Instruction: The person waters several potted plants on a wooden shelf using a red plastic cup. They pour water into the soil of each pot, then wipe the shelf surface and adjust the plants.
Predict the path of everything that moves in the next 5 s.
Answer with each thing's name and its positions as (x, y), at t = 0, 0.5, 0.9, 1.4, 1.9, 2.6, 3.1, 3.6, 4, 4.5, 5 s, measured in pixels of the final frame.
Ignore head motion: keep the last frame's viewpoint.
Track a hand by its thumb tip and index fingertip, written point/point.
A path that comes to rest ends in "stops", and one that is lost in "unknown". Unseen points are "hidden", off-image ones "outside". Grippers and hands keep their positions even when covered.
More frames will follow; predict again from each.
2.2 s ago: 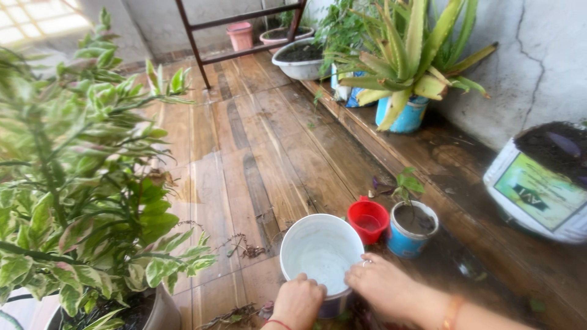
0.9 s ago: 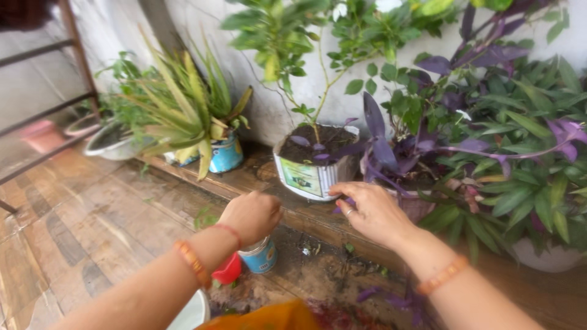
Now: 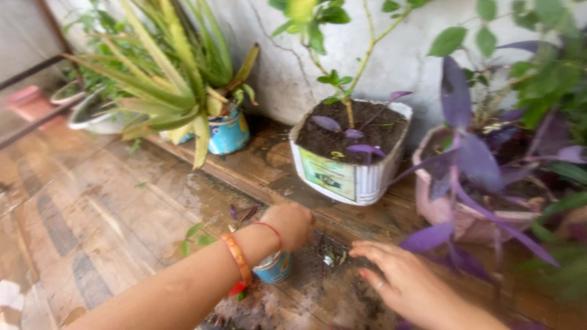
red plastic cup: (238, 288) (238, 288) (230, 269) (206, 197) (372, 224) (390, 215) stops
left hand: (304, 232)/(302, 228) (211, 259)/(208, 261) (212, 266)/(210, 267) (187, 194)/(186, 188) (348, 212)/(346, 213) (308, 151)/(313, 151) (335, 143)/(308, 112) (334, 142)/(317, 121) (331, 141)/(327, 127) (343, 160)/(330, 127) (338, 153)/(334, 130)
right hand: (362, 276)/(352, 250) (346, 298)/(336, 280) (339, 285)/(332, 272) (328, 255)/(321, 236) (363, 166)/(352, 146) (348, 153)/(353, 144) (341, 152)/(370, 126) (340, 149)/(375, 119) (350, 142)/(363, 127) (350, 140)/(371, 123) (342, 156)/(373, 121)

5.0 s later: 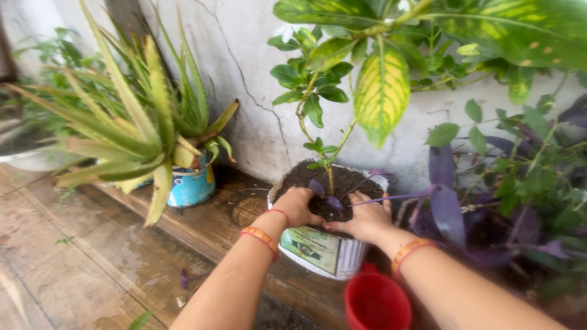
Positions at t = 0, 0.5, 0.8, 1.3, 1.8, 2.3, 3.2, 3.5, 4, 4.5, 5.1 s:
left hand: (321, 225)/(315, 199) (311, 212)/(312, 193) (308, 204)/(310, 187) (319, 163)/(318, 157) (321, 166)/(322, 162) (306, 177)/(307, 174) (309, 196)/(313, 184) (318, 227)/(299, 200) (307, 196)/(308, 183) (301, 210)/(301, 201) (309, 218)/(304, 204)
right hand: (325, 228)/(354, 192) (342, 211)/(347, 205) (352, 204)/(349, 195) (347, 199)/(354, 205) (366, 214)/(351, 193) (365, 214)/(352, 190) (365, 213)/(350, 191) (363, 214)/(349, 191) (362, 214)/(347, 193) (324, 219)/(331, 197) (321, 226)/(322, 211)

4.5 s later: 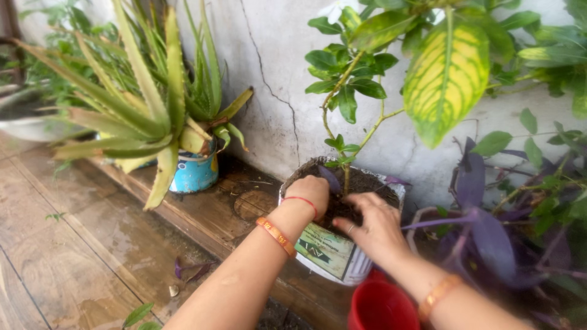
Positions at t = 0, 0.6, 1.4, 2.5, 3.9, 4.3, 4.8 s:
left hand: (317, 207)/(317, 198) (324, 216)/(319, 201) (351, 188)/(355, 182) (359, 196)/(358, 188) (353, 196)/(352, 186) (351, 191)/(353, 180) (351, 188)/(353, 180)
right hand: (342, 220)/(351, 197) (339, 226)/(339, 211) (385, 179)/(388, 178) (363, 185)/(356, 168) (365, 205)/(372, 201) (378, 183)/(379, 174) (378, 219)/(385, 188)

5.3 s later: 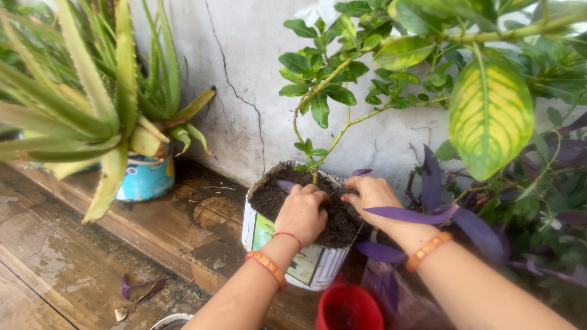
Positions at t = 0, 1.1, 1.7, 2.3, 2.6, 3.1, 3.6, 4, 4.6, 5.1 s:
left hand: (323, 211)/(327, 200) (301, 193)/(306, 179) (291, 187)/(299, 179) (294, 237)/(281, 212) (293, 231)/(282, 209) (277, 171)/(278, 165) (283, 168)/(275, 173) (282, 214)/(272, 202) (298, 224)/(299, 210) (289, 227)/(318, 228)
right hand: (342, 197)/(345, 186) (337, 181)/(335, 170) (334, 186)/(338, 171) (306, 242)/(331, 227) (311, 231)/(328, 220) (337, 181)/(335, 172) (320, 189)/(325, 192) (307, 232)/(341, 226) (340, 183)/(340, 199) (335, 190)/(333, 185)

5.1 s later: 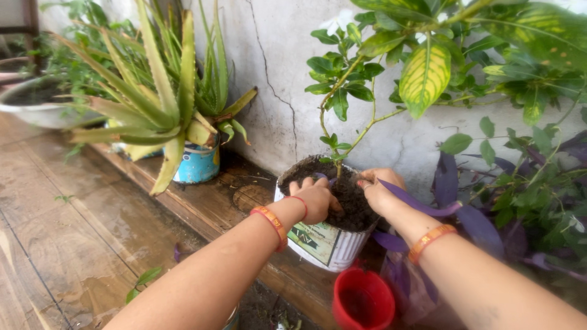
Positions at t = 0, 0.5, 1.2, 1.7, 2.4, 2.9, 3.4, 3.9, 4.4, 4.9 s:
left hand: (317, 211)/(342, 214) (326, 216)/(346, 220) (311, 201)/(325, 199) (298, 188)/(313, 187) (310, 189)/(323, 186) (326, 188)/(331, 179) (326, 189)/(329, 179) (325, 195)/(315, 184) (332, 205)/(329, 200) (318, 199)/(309, 190)
right hand: (358, 182)/(357, 178) (358, 183)/(363, 174) (355, 189)/(360, 182) (338, 209)/(354, 187) (346, 200)/(353, 196) (345, 197)/(350, 194) (347, 198)/(353, 191) (342, 202)/(354, 196) (341, 225)/(346, 205) (332, 208)/(350, 193)

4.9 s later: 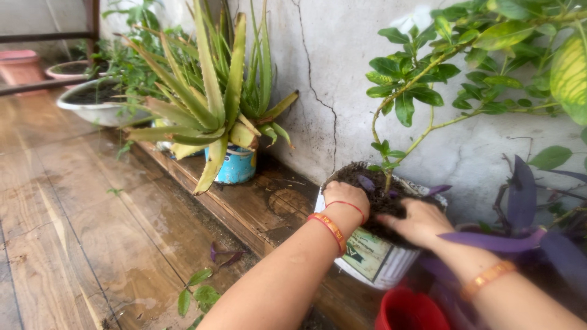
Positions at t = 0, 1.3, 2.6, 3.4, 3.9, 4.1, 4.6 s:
left hand: (364, 205)/(353, 195) (357, 202)/(349, 191) (366, 183)/(375, 171) (361, 193)/(367, 189) (362, 199)/(367, 187) (361, 201)/(367, 189) (362, 199)/(365, 194)
right hand: (380, 216)/(399, 201) (381, 216)/(406, 217) (404, 192)/(402, 186) (407, 205)/(416, 195) (409, 198)/(419, 197) (411, 208)/(428, 215) (412, 202)/(421, 200)

